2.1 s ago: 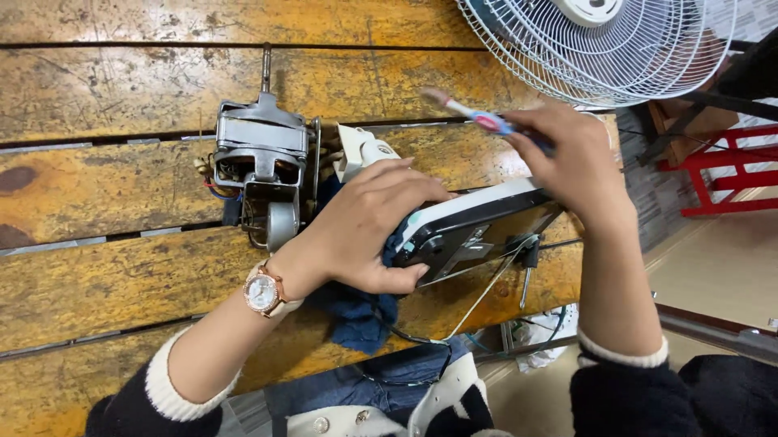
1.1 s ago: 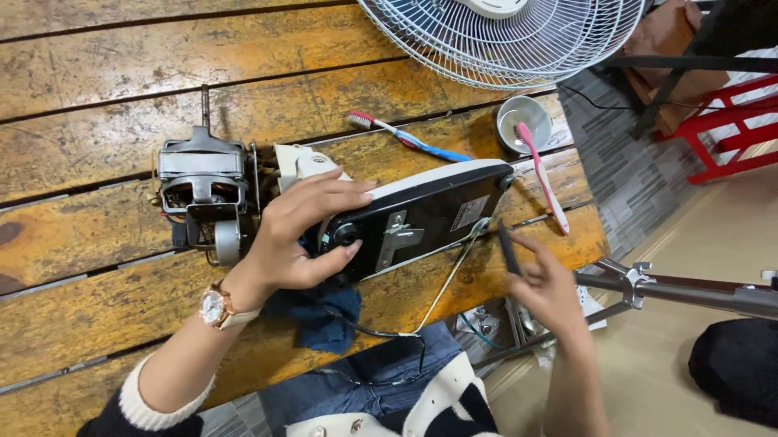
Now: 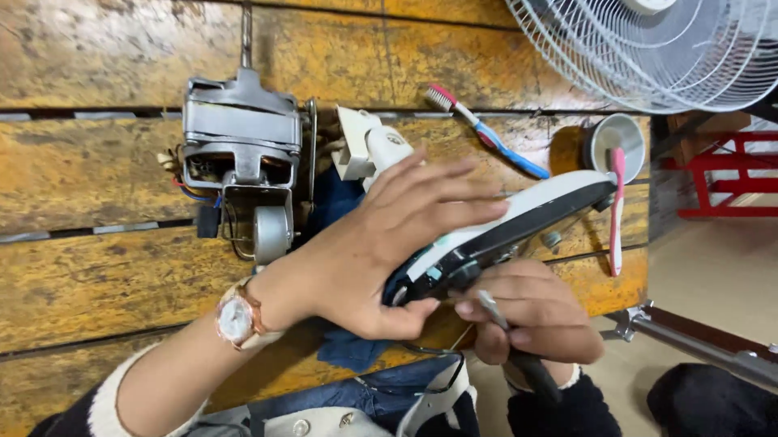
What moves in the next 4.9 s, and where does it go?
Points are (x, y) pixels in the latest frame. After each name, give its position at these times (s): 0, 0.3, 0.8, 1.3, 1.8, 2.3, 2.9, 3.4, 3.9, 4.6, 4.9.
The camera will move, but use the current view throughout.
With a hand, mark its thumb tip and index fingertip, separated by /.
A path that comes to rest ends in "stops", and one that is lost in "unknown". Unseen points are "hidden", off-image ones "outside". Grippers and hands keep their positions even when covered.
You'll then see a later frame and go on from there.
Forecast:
fan body with white and black base and exposed motor: (432, 252) (429, 246) (418, 256) (375, 267) (377, 259) (438, 343) (443, 339) (438, 339) (442, 339) stops
black-handled screwdriver: (520, 352) (501, 356) (568, 284) (573, 297) (566, 283) outside (551, 410) (543, 386) (514, 390) stops
left hand: (434, 308)/(498, 217) (442, 298)/(463, 223) (430, 321)/(453, 238) (335, 266)/(401, 232) (398, 259)/(432, 217) (469, 300)/(479, 288) stops
right hand: (491, 334)/(525, 335) (477, 349)/(512, 352) (538, 234)/(509, 210) (535, 221)/(503, 246) (516, 210)/(497, 229) outside (510, 431)/(559, 429) (550, 376)/(528, 405) (507, 394)/(515, 404) (518, 381)/(505, 409) (525, 376)/(509, 408)

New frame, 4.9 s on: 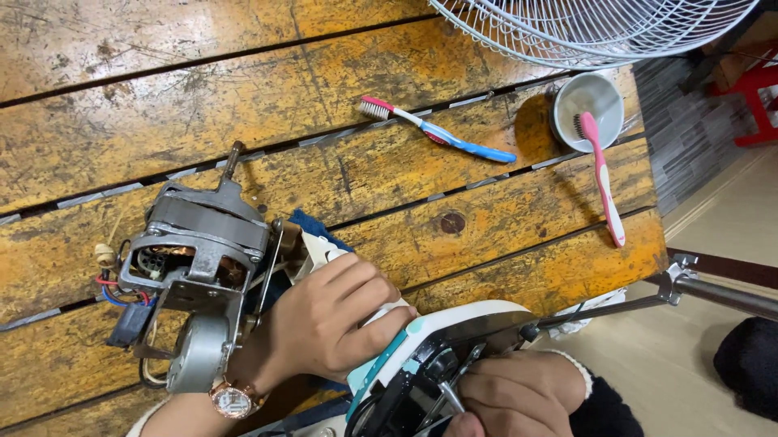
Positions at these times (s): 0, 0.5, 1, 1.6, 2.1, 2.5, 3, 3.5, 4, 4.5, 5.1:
black-handled screwdriver: (455, 402) (443, 401) (441, 394) (436, 405) (435, 406) (433, 398) (451, 406) (442, 403) (440, 401) (448, 395) (446, 394)
right hand: (464, 391)/(464, 420) (444, 392)/(449, 415) (436, 393)/(447, 419) (452, 407)/(449, 435) (447, 407)/outside (430, 395)/(439, 419) (459, 404)/(458, 427) (448, 409)/(453, 400) (442, 408)/(452, 399) (447, 398)/(458, 396) (458, 394)/(461, 403)

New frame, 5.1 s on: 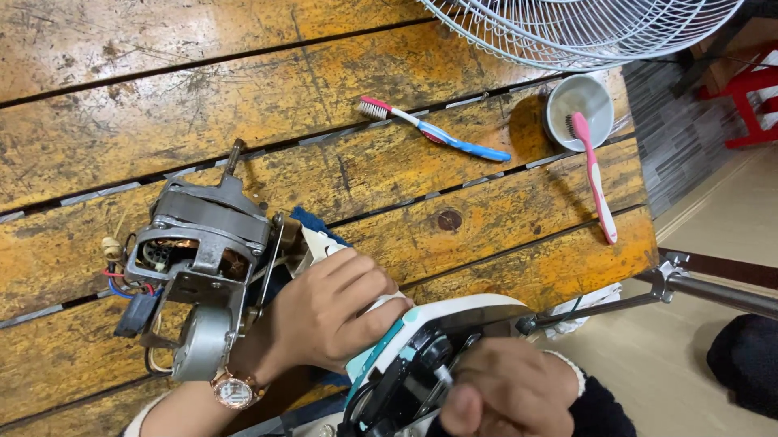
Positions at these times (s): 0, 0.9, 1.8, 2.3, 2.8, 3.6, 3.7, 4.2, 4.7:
left hand: (403, 304)/(409, 297) (401, 309)/(405, 298) (391, 310)/(400, 297) stops
right hand: (457, 378)/(460, 388) (474, 382)/(501, 415) (449, 384)/(452, 386) (463, 392)/(484, 423) (452, 386)/(460, 400) (463, 378)/(457, 395) (451, 394)/(455, 389) (460, 400)/(461, 391) (463, 386)/(461, 390)

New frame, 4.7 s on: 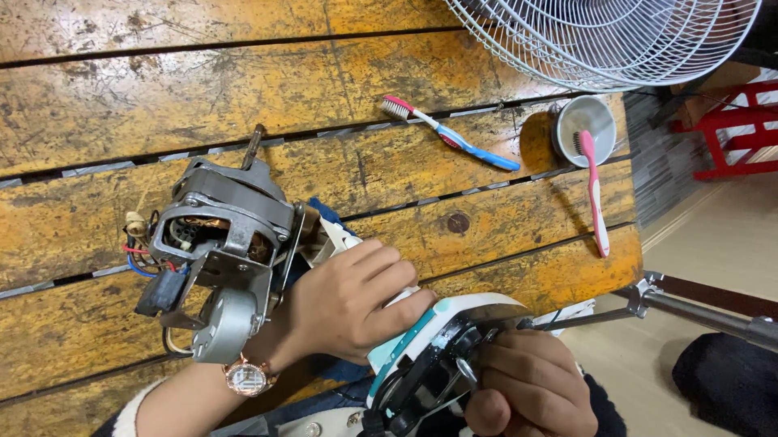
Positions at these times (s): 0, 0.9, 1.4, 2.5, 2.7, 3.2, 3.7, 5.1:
fan body with white and black base and exposed motor: (396, 344) (395, 343) (396, 347) (397, 338) (399, 338) (403, 329) (403, 329) (395, 338)
black-handled screwdriver: (469, 375) (472, 379) outside (497, 391) (491, 389) (506, 393) (489, 383) (471, 369)
left hand: (422, 303)/(430, 293) (421, 300)/(430, 291) (421, 307)/(431, 295) (419, 304)/(429, 293) (419, 316)/(433, 290) (411, 326)/(427, 289) (417, 344)/(431, 286) (412, 305)/(426, 290)
right hand: (492, 379)/(484, 384) (493, 389)/(487, 388) outside/(511, 413) (495, 387)/(539, 422) (480, 388)/(528, 426) (513, 394)/(533, 419) (484, 387)/(536, 416) (478, 382)/(523, 417)

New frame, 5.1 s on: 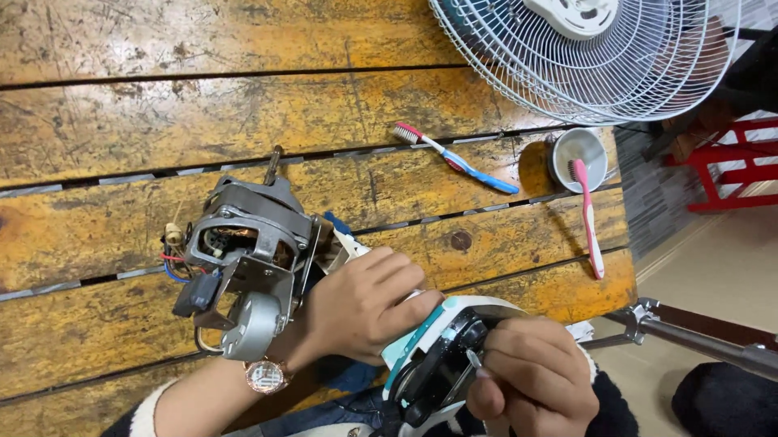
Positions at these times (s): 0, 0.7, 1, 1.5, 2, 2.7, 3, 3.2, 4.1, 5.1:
black-handled screwdriver: (478, 367) (475, 360) (493, 361) (484, 361) (491, 361) (487, 358) (486, 361) (485, 362) (487, 361) (486, 355)
left hand: (422, 310)/(435, 296) (421, 305)/(436, 294) (418, 311)/(440, 292) (421, 314)/(440, 292) (424, 339)/(441, 293) (427, 332)/(442, 291) (423, 314)/(439, 294) (425, 314)/(439, 293) (424, 321)/(439, 292) (424, 315)/(443, 291)
right hand: (485, 376)/(526, 412) (488, 378)/(524, 406) (496, 377)/(533, 397) (492, 373)/(528, 403) (502, 371)/(536, 407) (495, 369)/(534, 402) (494, 375)/(526, 395) (493, 378)/(528, 400) (495, 379)/(520, 394) (492, 374)/(521, 386)

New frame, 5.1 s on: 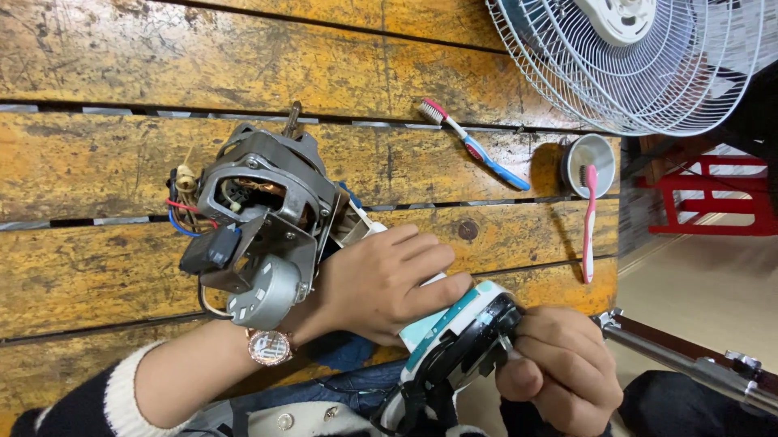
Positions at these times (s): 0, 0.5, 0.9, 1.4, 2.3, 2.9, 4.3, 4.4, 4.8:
fan body with white and black base and exposed motor: (422, 325) (425, 314) (430, 318) (426, 319) (421, 321) (423, 318) (412, 306) (432, 312) (418, 305)
black-handled screwdriver: (509, 350) (621, 406) outside (615, 435) (595, 430) (607, 415) (571, 399) (585, 415) (618, 414)
left hand: (435, 303)/(465, 280) (451, 290)/(462, 280) (455, 309)/(460, 279) (461, 283)/(463, 278) (454, 277)/(472, 277) (442, 287)/(466, 275) (432, 303)/(440, 277) (450, 295)/(460, 276) (425, 286)/(424, 277)
right hand: (520, 370)/(541, 384) (580, 359)/(594, 360) (530, 335)/(551, 372) (549, 328)/(564, 370) (542, 347)/(548, 365) (550, 311)/(564, 356) (531, 362)/(519, 350) (511, 381)/(542, 367) (568, 430)/(562, 400)

